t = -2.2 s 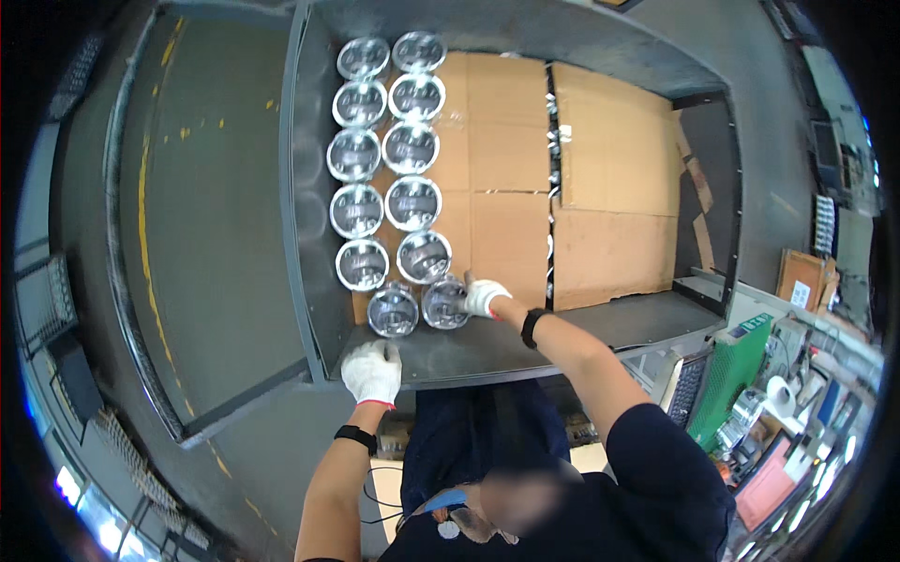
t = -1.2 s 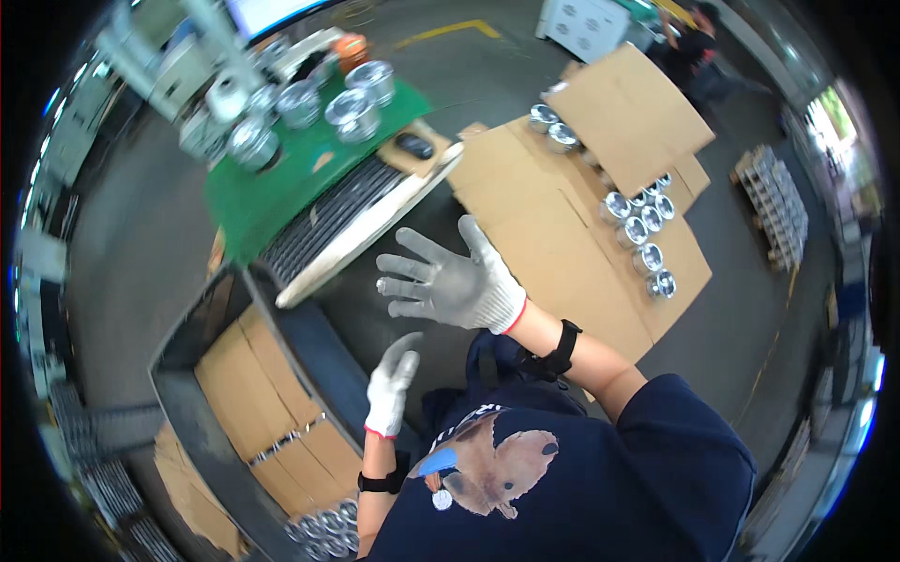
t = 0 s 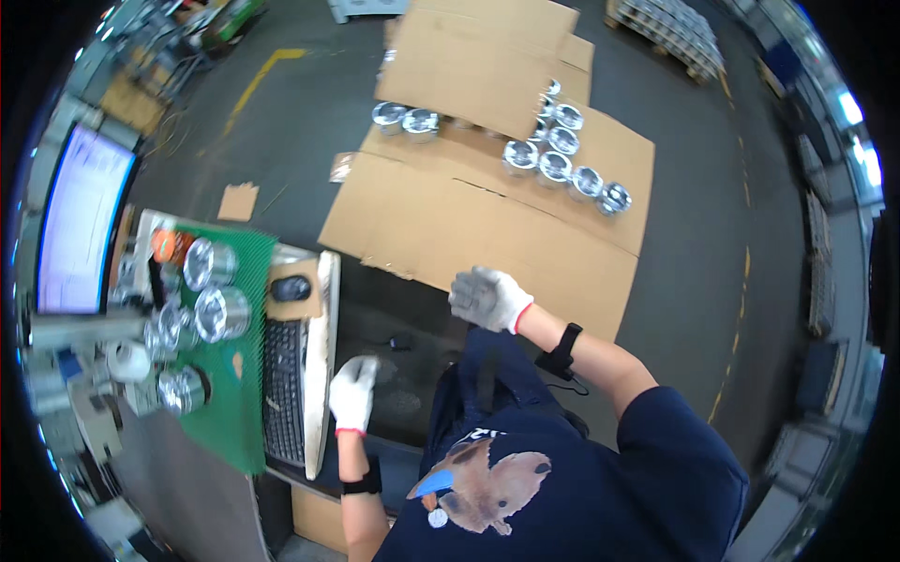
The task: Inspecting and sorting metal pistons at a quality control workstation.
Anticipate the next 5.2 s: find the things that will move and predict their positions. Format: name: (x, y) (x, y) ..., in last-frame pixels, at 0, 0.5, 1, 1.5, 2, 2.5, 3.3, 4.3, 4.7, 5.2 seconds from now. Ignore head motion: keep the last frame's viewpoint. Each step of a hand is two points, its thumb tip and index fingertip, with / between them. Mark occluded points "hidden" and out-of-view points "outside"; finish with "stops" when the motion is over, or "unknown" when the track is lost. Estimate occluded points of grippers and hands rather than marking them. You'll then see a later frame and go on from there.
shiny metal piston: (520, 157) (520, 157) (524, 160) (503, 214) (516, 324) (379, 421) (242, 394) (194, 513) (203, 464) (246, 337)
shiny metal piston: (554, 169) (554, 169) (563, 173) (540, 211) (540, 282) (331, 382) (204, 359) (200, 370) stops
left hand: (370, 363)/(369, 362) (390, 411)/(391, 419) (405, 452)/(387, 488) (412, 486)/(424, 493) (486, 520)/(496, 515) (396, 516)/(402, 511) (292, 511)/(299, 506) (208, 532)/(197, 511) (218, 485)/(205, 483) (193, 393)/(202, 388)
right hand: (477, 268)/(455, 276) (541, 199)/(545, 209) (535, 171)/(552, 173) (509, 215)/(524, 211) (528, 315)/(535, 291) (364, 393)/(350, 379) (235, 371)/(213, 359) (206, 486)/(177, 481) (253, 464)/(239, 453) (236, 313)/(232, 315)

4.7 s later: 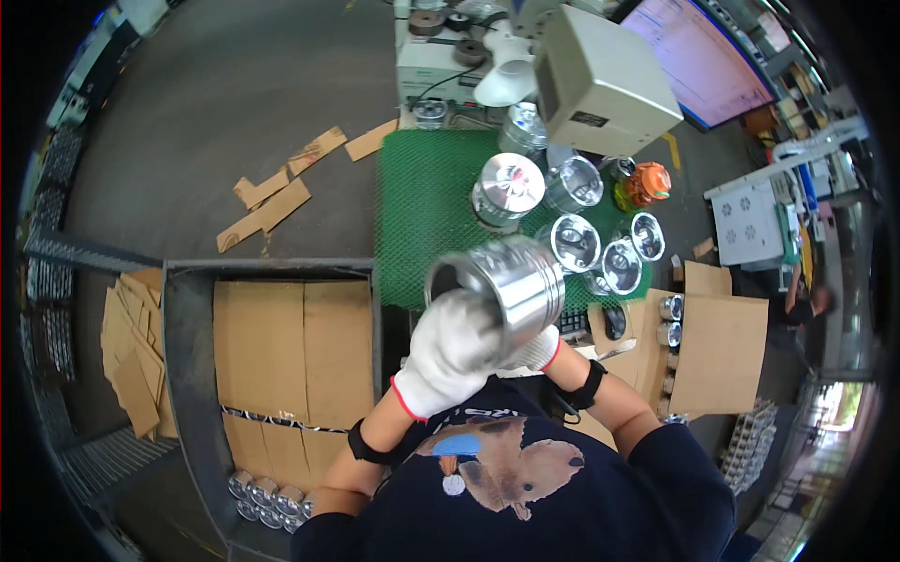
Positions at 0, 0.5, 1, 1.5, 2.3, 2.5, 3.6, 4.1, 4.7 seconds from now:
shiny metal piston: (508, 190) (510, 191) (439, 325) (368, 401) (382, 377) (397, 357) (411, 385) (421, 172) (426, 148)
shiny metal piston: (498, 296) (598, 305) (527, 193) (510, 193) stops
left hand: (508, 353)/(507, 331) (492, 198)/(469, 191) (410, 318)/(412, 306) (357, 414)/(356, 403) (366, 386)/(371, 371) (367, 364)/(377, 351) (385, 382)/(404, 363) (349, 408)/(359, 400) (375, 332)/(387, 330)
right hand: (485, 351)/(470, 312) (615, 286)/(610, 279) (544, 179)/(541, 178) (521, 178)/(528, 176) (479, 256)/(492, 212) (470, 356)/(473, 328) (424, 370)/(414, 362) (406, 193)/(415, 182) (434, 343)/(441, 331)

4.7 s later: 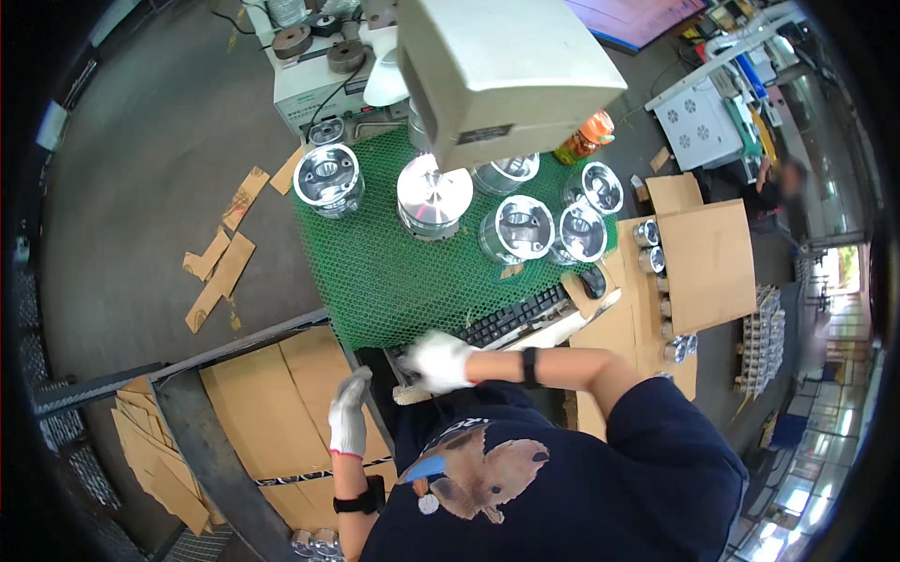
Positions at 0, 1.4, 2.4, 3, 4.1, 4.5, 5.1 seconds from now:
shiny metal piston: (433, 195) (433, 195) (432, 283) (363, 440) (406, 424) (420, 400) (355, 233)
shiny metal piston: (517, 229) (295, 374) (518, 269) (434, 191) (430, 199) stops
left hand: (353, 384)/(365, 375) (307, 405)/(291, 366) (429, 296)/(393, 247) (361, 451)/(364, 441) (381, 441)/(396, 396) (396, 417)/(398, 398) (365, 424)/(374, 411)
right hand: (413, 375)/(416, 358) (356, 337)/(344, 333) (531, 252)/(526, 245) (435, 168)/(436, 166) (443, 356)/(417, 359) (423, 404)/(421, 384) (346, 250)/(351, 237)

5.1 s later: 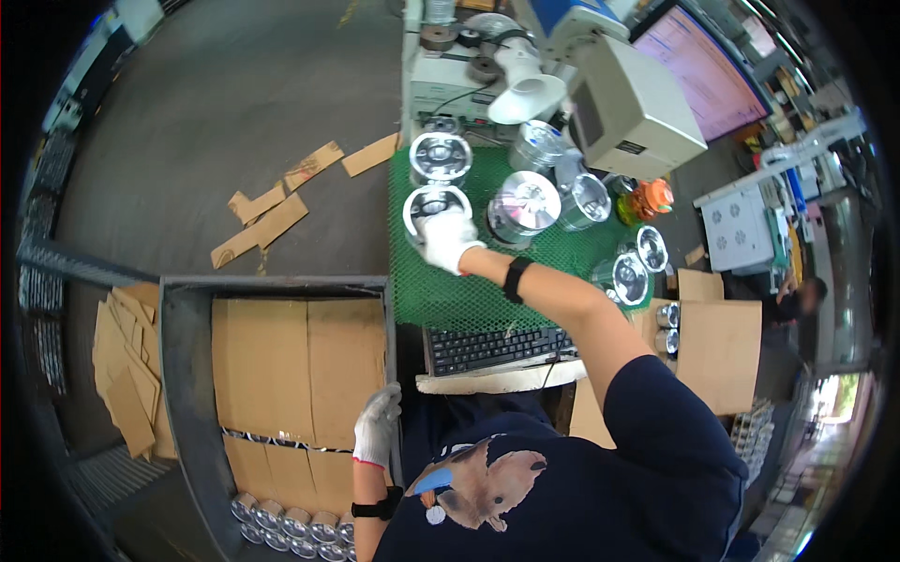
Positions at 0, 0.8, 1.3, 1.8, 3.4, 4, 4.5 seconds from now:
shiny metal piston: (523, 207) (523, 207) (523, 207) (523, 207) (388, 409) (399, 408) (415, 361)
shiny metal piston: (623, 278) (613, 275) (392, 415) (408, 340) (512, 210) stops
left hand: (380, 398)/(392, 389) (419, 341)/(431, 339) (340, 376)/(369, 367) (392, 368)/(384, 330) (373, 423)/(381, 417) (382, 420)/(384, 400) (389, 367)/(397, 351)
right hand: (420, 230)/(426, 222) (592, 290)/(603, 280) (425, 433)/(413, 412) (462, 305)/(425, 321) (521, 193)/(521, 191) (490, 219)/(499, 176) (507, 319)/(516, 280)

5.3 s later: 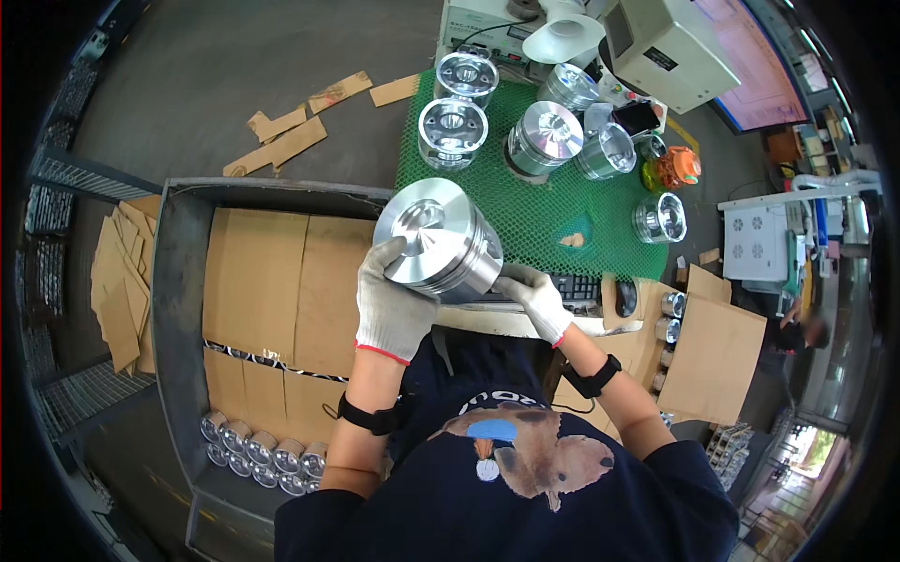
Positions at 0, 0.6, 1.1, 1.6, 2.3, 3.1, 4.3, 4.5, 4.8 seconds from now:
shiny metal piston: (465, 80) (465, 80) (465, 80) (465, 80) (465, 80) (367, 381) (294, 510) (294, 504) (294, 496)
shiny metal piston: (451, 133) (451, 133) (451, 133) (451, 133) (462, 171) (528, 266) (220, 395) (213, 394) (207, 405)
shiny metal piston: (437, 240) (464, 263) (504, 251) (436, 198) (463, 234) (526, 340) (247, 409) (239, 407) (231, 416)
left hand: (392, 244)/(410, 223) (430, 281)/(443, 272) (450, 281)/(470, 289) (416, 222)/(439, 227) (423, 122)/(407, 111) (359, 357)/(364, 364) (315, 500)/(325, 506) (312, 496)/(322, 500) (315, 484)/(324, 490)
right hand: (500, 283)/(494, 273) (517, 225)/(473, 241) (494, 284)/(504, 266) (427, 238)/(431, 216) (455, 226)/(445, 197) (538, 319)/(525, 278) (242, 395)/(228, 395) (234, 391)/(220, 395) (234, 404)/(212, 404)

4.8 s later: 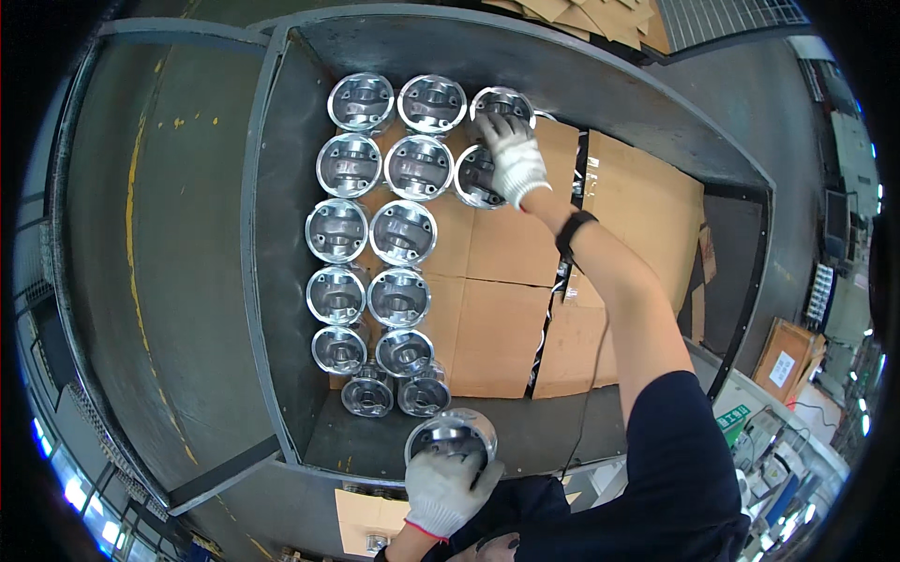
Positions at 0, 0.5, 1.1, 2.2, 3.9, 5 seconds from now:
shiny metal piston: (451, 444) (528, 376) (566, 145) (553, 241) hidden hidden
left hand: (494, 467)/(474, 472) (543, 410)/(530, 392) (429, 485)/(413, 464) (405, 526)/(398, 515) (273, 479)/(280, 463) (339, 544)/(345, 535)
right hand: (482, 168)/(482, 118) (530, 375)/(531, 370) (550, 166)/(548, 167) (468, 450)/(470, 425) (219, 501)/(223, 498) outside/(346, 559)

